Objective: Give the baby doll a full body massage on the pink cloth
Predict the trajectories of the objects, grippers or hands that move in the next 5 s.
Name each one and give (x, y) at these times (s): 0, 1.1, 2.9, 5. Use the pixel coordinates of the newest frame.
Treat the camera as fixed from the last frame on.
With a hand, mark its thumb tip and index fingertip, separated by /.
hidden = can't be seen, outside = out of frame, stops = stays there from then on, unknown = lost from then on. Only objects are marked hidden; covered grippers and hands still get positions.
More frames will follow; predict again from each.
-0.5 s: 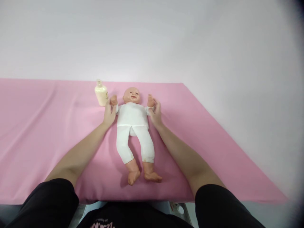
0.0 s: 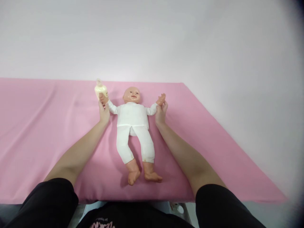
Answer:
left hand: (107, 102)/(103, 97) (112, 104)/(109, 97) (102, 105)/(98, 100) unknown

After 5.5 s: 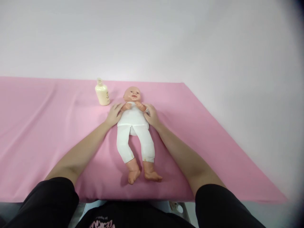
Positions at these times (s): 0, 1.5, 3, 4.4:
left hand: (123, 110)/(124, 102) (118, 106)/(110, 96) (122, 113)/(121, 104) (119, 108)/(117, 100)
right hand: (144, 111)/(143, 103) (152, 104)/(160, 96) (144, 112)/(147, 101) (147, 108)/(149, 98)

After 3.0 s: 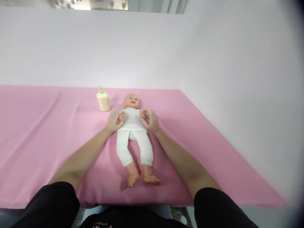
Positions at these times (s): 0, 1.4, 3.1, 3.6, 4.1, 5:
right hand: (143, 118)/(146, 107) (146, 113)/(148, 104) (146, 114)/(151, 103) (145, 113)/(150, 102) (147, 113)/(146, 104) (145, 113)/(151, 102)

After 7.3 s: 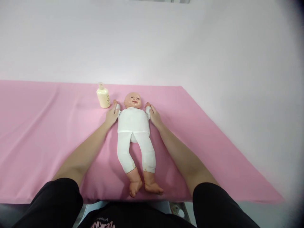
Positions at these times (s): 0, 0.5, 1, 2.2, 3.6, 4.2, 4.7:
left hand: (119, 108)/(117, 102) (127, 119)/(129, 111) (120, 108)/(116, 101) (120, 109)/(116, 100) (119, 108)/(117, 104) (128, 122)/(126, 116) (121, 110)/(114, 100)
right hand: (149, 107)/(149, 103) (141, 120)/(138, 111) (150, 107)/(150, 102) (149, 107)/(150, 103) unknown

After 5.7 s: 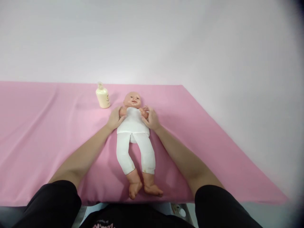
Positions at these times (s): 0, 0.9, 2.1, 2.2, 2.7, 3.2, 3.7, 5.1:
left hand: (126, 116)/(123, 106) (120, 110)/(111, 98) (119, 111)/(117, 105) (119, 110)/(116, 103) (127, 117)/(124, 107) (119, 111)/(116, 104) (125, 118)/(122, 105) (126, 118)/(125, 109)
right hand: (141, 117)/(144, 106) (148, 109)/(155, 100) unknown

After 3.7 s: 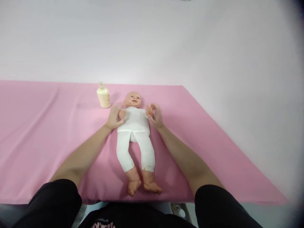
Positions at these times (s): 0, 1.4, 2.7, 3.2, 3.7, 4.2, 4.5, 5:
left hand: (126, 118)/(123, 105) (126, 118)/(125, 108) (119, 111)/(117, 104) (119, 110)/(116, 102) (127, 121)/(128, 110) (121, 110)/(115, 99) (120, 109)/(113, 99) (121, 111)/(116, 100)
right hand: (146, 115)/(150, 104) (141, 117)/(143, 106) (149, 109)/(148, 109) (149, 109)/(150, 106) (140, 120)/(139, 109) (148, 109)/(153, 100) (150, 108)/(154, 105) (149, 109)/(151, 101)

